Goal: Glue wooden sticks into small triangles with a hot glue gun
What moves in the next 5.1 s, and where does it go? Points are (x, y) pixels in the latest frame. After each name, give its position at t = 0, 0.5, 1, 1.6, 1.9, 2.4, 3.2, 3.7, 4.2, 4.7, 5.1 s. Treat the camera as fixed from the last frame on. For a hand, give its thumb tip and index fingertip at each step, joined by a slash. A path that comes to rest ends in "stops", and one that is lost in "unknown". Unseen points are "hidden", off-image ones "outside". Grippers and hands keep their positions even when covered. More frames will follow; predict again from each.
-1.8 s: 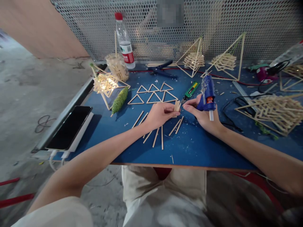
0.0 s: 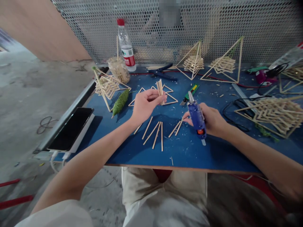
blue hot glue gun: (217, 93) (219, 94) (213, 101) (212, 102) (211, 103) (211, 103) (209, 98) (195, 103) (193, 99) stops
small bunch of wooden sticks: (160, 91) (162, 94) (172, 110) (173, 109) (173, 109) (173, 109) (168, 101) (172, 105) (183, 115) (185, 117) (184, 119)
short wooden stick: (185, 118) (178, 120) stops
short wooden stick: hidden hidden hidden hidden hidden hidden hidden hidden hidden (189, 114) (206, 106)
left hand: (168, 96)/(165, 95) (169, 99)/(168, 97) (176, 116)/(175, 114) (175, 116)/(173, 115) (175, 117)/(173, 115) (175, 117)/(172, 115) (173, 107)/(171, 105) (177, 111)/(175, 109) (185, 120)/(181, 121) (184, 122)/(182, 122) (184, 124)/(182, 123)

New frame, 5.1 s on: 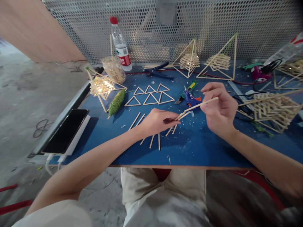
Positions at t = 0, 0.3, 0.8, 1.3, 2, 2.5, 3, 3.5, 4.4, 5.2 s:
small bunch of wooden sticks: (180, 117) (177, 111) (174, 111) (173, 111) (173, 111) (173, 111) (173, 111) (173, 111) (169, 107) (170, 108)
short wooden stick: (201, 104) (217, 92) (190, 104) (187, 107) (186, 108) (185, 108) (185, 109) (185, 109) (179, 106) (180, 106)
short wooden stick: hidden (174, 110) (171, 110) (171, 110) (171, 110) (171, 110) (171, 111) (171, 110) (167, 106) (167, 107)
left hand: (181, 122)/(178, 122) (177, 116)/(174, 119) (174, 117)/(171, 118) (173, 117)/(171, 119) (173, 117)/(170, 119) (173, 117)/(171, 119) (173, 117)/(170, 120) (173, 116)/(168, 121) (170, 111)/(166, 113) (172, 112)/(169, 113)
right hand: (200, 103)/(203, 103) (219, 87)/(221, 88) (189, 105)/(188, 105) (188, 107)/(184, 108) (187, 108)/(182, 109) (185, 108)/(181, 110) (184, 109)/(180, 110) (183, 110)/(181, 111) (182, 108)/(178, 105) (178, 107)/(174, 107)

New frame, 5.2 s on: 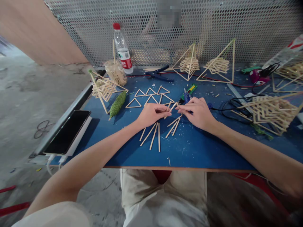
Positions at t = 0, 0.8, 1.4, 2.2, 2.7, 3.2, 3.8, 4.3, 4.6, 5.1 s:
short wooden stick: (168, 108) (168, 109) (168, 109) (168, 109) (168, 110) (168, 110) (169, 115) hidden hidden hidden
left hand: (172, 114)/(169, 115) (172, 114)/(169, 116) (172, 115)/(169, 115) (172, 115)/(170, 115) (172, 114)/(169, 116) (172, 115)/(170, 115) (170, 107)/(170, 101) (177, 111)/(176, 110) stops

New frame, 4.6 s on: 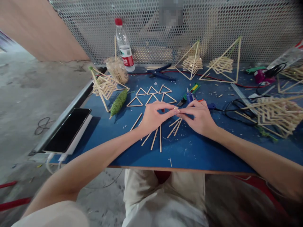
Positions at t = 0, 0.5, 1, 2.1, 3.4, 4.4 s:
right hand: (177, 113)/(175, 113) (178, 114)/(174, 114) (178, 114)/(175, 115) (187, 112)/(173, 107) stops

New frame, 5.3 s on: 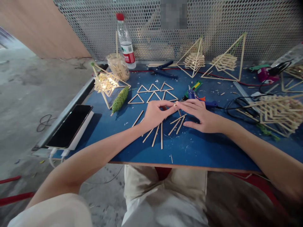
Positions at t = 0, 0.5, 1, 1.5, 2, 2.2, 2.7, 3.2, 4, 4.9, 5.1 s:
blue hot glue gun: (194, 96) (194, 96) (194, 96) (194, 96) (194, 96) (194, 96) (194, 96) (194, 96) (194, 96) (194, 96) (197, 101)
small bunch of wooden sticks: (170, 110) (168, 111) (171, 109) (168, 109) (166, 105) (165, 106) (167, 109) (168, 109) (180, 115) (177, 112) (171, 111)
short wooden stick: (179, 111) (177, 111) (179, 108) (179, 106) (178, 101) (176, 102) (178, 106) (179, 104) (186, 117) (186, 117) (181, 113)
left hand: (180, 107)/(178, 107) (178, 106)/(176, 106) (181, 107)/(178, 106) (179, 101)/(176, 102) (173, 93)/(171, 92) (172, 93)/(171, 92) (176, 99)/(175, 99) (176, 99)/(175, 99) (185, 112)/(185, 111) (185, 111)/(182, 112) (180, 107)/(178, 107)
right hand: (183, 123)/(175, 103) (183, 130)/(176, 105) (182, 113)/(178, 112) (182, 110)/(179, 110) (184, 106)/(183, 109) (185, 106)/(183, 108) (180, 108)/(178, 109) (193, 101)/(187, 98) (182, 117)/(181, 113) (187, 111)/(184, 112) (201, 104)/(197, 98)

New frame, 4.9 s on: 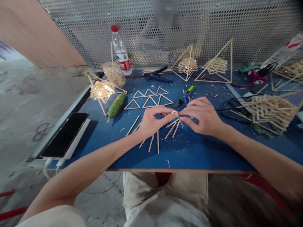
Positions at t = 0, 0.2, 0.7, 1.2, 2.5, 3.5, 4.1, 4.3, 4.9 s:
blue hot glue gun: (188, 100) (191, 105) (194, 99) (203, 92) (203, 107) (202, 108) (202, 108) (202, 108) (210, 98)
green utility knife: (187, 93) (187, 93) (184, 96) (186, 104) (188, 91) stops
small bunch of wooden sticks: (171, 116) (166, 115) (159, 109) (160, 110) (167, 119) (167, 119) (167, 119) (167, 119) (164, 116)
short wooden stick: (180, 120) (176, 117) (169, 111) (169, 112) (174, 122) (174, 122) (173, 122) (173, 122) (171, 118)
left hand: (179, 115)/(177, 115) (174, 111)/(172, 111) (167, 105)/(165, 106) (168, 106)/(165, 106) (176, 117)/(173, 118) (178, 117)/(173, 118) (176, 117)/(173, 118) (177, 117)/(172, 118) (172, 112)/(170, 114)
right hand: (182, 115)/(179, 115) (195, 107)/(191, 101) (194, 104)/(190, 99) (193, 98)/(200, 96) (204, 111)/(199, 120) (201, 113)/(203, 121) (200, 114)/(203, 120) (200, 114)/(204, 120) (212, 101)/(201, 114)

